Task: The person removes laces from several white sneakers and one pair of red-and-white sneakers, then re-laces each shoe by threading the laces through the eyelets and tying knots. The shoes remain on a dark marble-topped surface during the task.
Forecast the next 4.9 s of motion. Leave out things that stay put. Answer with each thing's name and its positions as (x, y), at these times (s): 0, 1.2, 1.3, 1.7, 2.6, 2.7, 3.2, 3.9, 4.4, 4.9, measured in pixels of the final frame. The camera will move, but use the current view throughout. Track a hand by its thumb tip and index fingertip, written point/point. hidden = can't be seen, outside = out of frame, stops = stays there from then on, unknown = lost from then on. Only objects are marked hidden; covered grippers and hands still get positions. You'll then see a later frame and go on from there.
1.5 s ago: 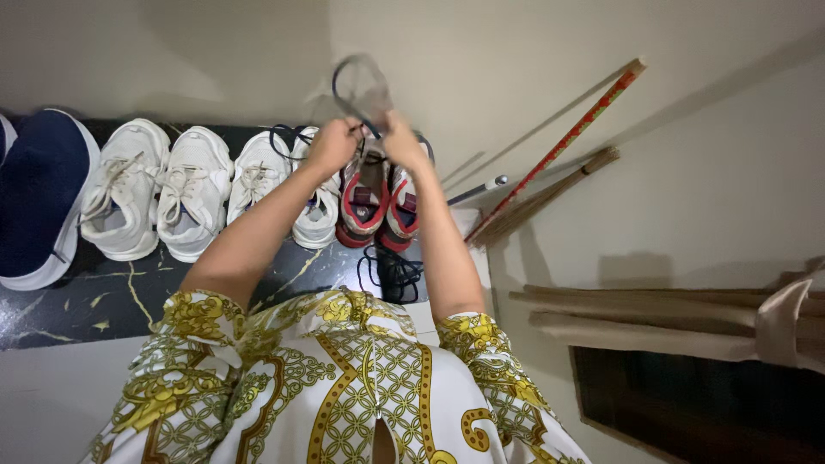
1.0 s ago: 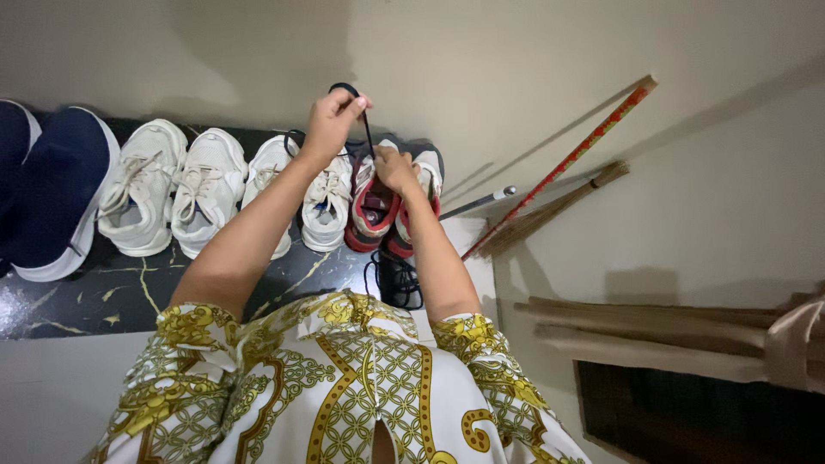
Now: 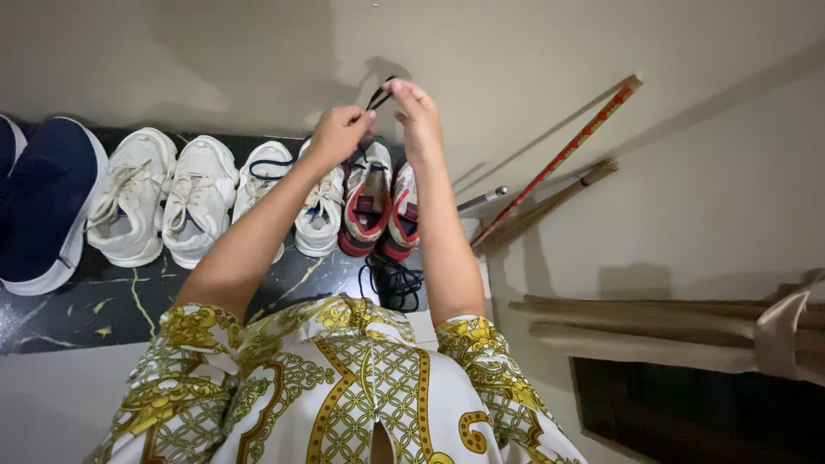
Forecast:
navy shoelace: (375, 103) (307, 142) (303, 143) (311, 157) (312, 157) (313, 157) (314, 157) (314, 158) (402, 152) (418, 170)
left hand: (371, 115)/(368, 129) (390, 97)/(395, 109) (386, 110)/(389, 119) (376, 162)/(370, 161) (370, 170)/(366, 169) (369, 168)/(364, 168) (373, 170)/(368, 171) (373, 169)/(370, 169) (359, 178)/(356, 144) (386, 173)/(383, 171)
right hand: (398, 85)/(388, 87) (398, 101)/(390, 92) (398, 107)/(391, 95) (376, 180)/(386, 180) (378, 176)/(380, 174) (377, 177)/(379, 174) (376, 176)/(379, 173) (381, 168)/(381, 167) (456, 123)/(451, 127) (475, 103)/(466, 107)

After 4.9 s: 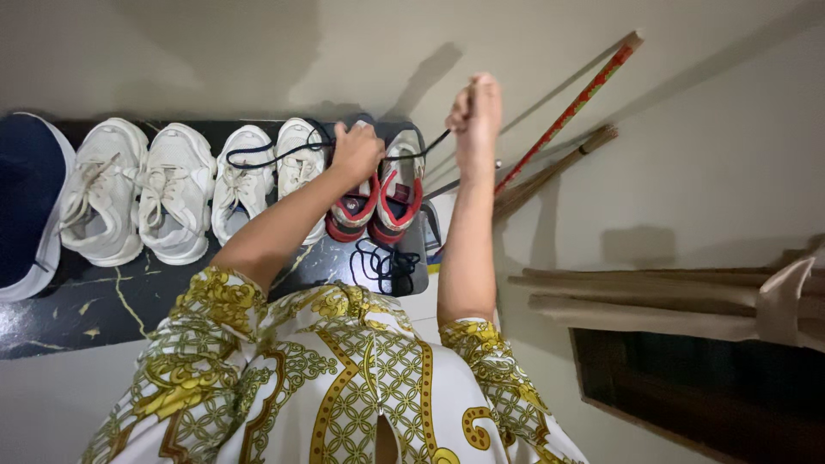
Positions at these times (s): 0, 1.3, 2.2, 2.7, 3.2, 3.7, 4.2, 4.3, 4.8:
navy shoelace: (415, 155) (402, 130) (384, 126) (388, 124) (390, 122) (347, 130) (354, 115) (352, 115) (342, 104)
left hand: (382, 156)/(379, 153) (364, 176)/(344, 111) (351, 158)/(349, 150) (345, 153)/(347, 149) (352, 150)/(348, 149) (353, 125)/(349, 121) (358, 163)/(354, 149) (360, 159)/(355, 146) (356, 132)/(347, 142)
right hand: (478, 79)/(467, 84) (441, 97)/(431, 100) (372, 147)/(374, 150) (363, 151)/(365, 153) (362, 149)/(364, 150) (353, 150)/(357, 145) (349, 113)/(354, 123) (348, 94)/(350, 106) (367, 122)/(366, 89)

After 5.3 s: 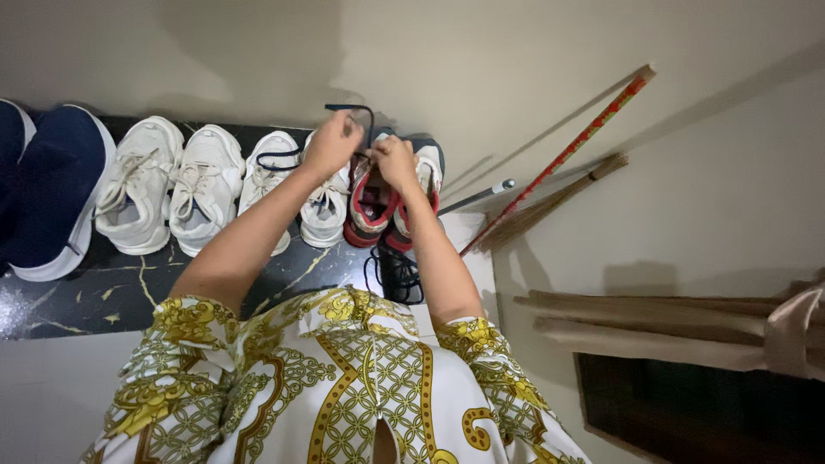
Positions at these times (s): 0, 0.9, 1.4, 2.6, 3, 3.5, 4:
navy shoelace: (366, 119) (337, 136) (337, 139) (379, 117) (405, 97) (397, 123) (416, 121)
left hand: (358, 125)/(354, 111) (361, 162)/(357, 153) (325, 128)/(318, 120) (359, 123)/(358, 137) (372, 145)/(366, 153) (332, 157)/(318, 155) (411, 113)/(415, 131)
right hand: (370, 151)/(373, 149) (376, 144)/(366, 138) (369, 160)/(374, 160) (422, 86)/(410, 87) (441, 66)/(431, 56) (492, 86)/(482, 79) (421, 116)/(409, 125)

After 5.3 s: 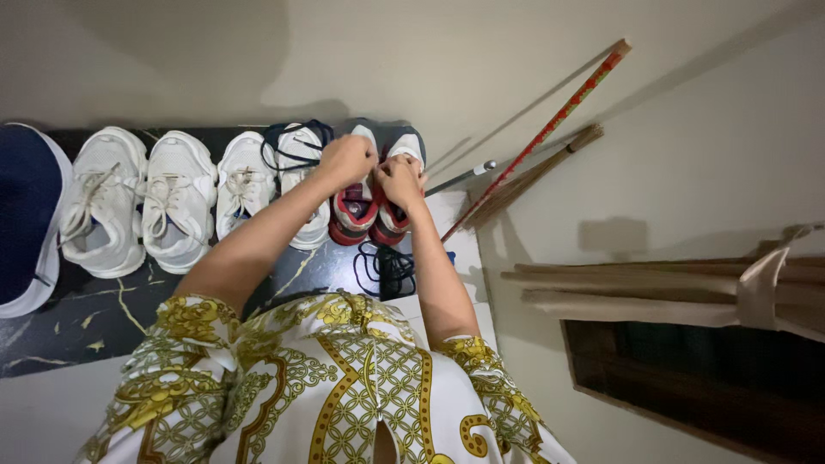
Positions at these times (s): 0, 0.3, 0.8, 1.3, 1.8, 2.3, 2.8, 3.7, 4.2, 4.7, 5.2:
navy shoelace: (303, 142) (299, 142) (298, 143) (297, 145) (383, 149) (433, 131) (379, 147) (367, 150) (365, 146) stops
left hand: (372, 155)/(368, 155) (363, 165)/(360, 168) (363, 166)/(359, 168) (366, 166)/(362, 167) (359, 172)/(358, 145) (389, 156)/(379, 158) (386, 155)/(385, 122) (355, 175)/(340, 145) (346, 164)/(343, 161) (346, 164)/(345, 160) (348, 153)/(345, 157)
right hand: (375, 171)/(379, 168) (377, 171)/(376, 168) (378, 173)/(376, 171) (376, 165)/(375, 163) (435, 122)/(435, 122) (518, 96)/(512, 95) (392, 148)/(387, 150) (417, 140)/(419, 115) (368, 164)/(367, 163) (359, 165)/(362, 166) (357, 160)/(362, 155)

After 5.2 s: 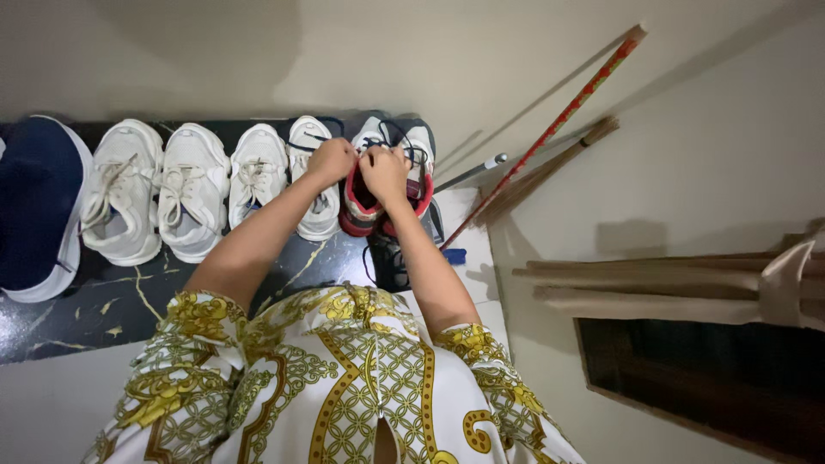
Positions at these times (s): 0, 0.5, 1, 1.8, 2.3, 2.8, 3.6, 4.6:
navy shoelace: (375, 139) (363, 140) (386, 97) (355, 144) (315, 138) (368, 101) (376, 113) (321, 135)
left hand: (352, 150)/(350, 153) (365, 158)/(359, 136) (372, 170)/(367, 159) (331, 126)/(336, 139) (256, 92)/(226, 95) (371, 121)/(368, 120) (319, 124)/(301, 93) (370, 164)/(367, 162)
right hand: (362, 156)/(366, 151) (365, 137)/(368, 140) (432, 42)/(426, 34) (378, 151)/(374, 131) (357, 138)/(364, 138) (380, 81)/(373, 80) (434, 66)/(425, 63) (381, 169)/(385, 166)

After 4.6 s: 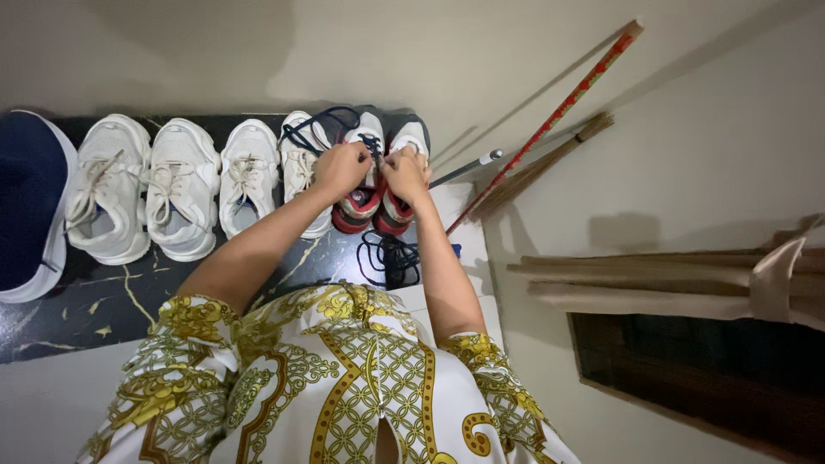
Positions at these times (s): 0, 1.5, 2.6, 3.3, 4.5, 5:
navy shoelace: (320, 129) (316, 130) (415, 134) (329, 120) (366, 139) (367, 138)
left hand: (369, 159)/(366, 158) (370, 164)/(365, 163) (356, 165)/(360, 135) (401, 133)/(400, 127) (354, 165)/(350, 162) (348, 157)/(347, 162)
right hand: (381, 165)/(385, 162) (378, 164)/(382, 162) (531, 94)/(529, 95) (381, 147)/(380, 152) (380, 149)/(382, 152) (366, 159)/(367, 156)

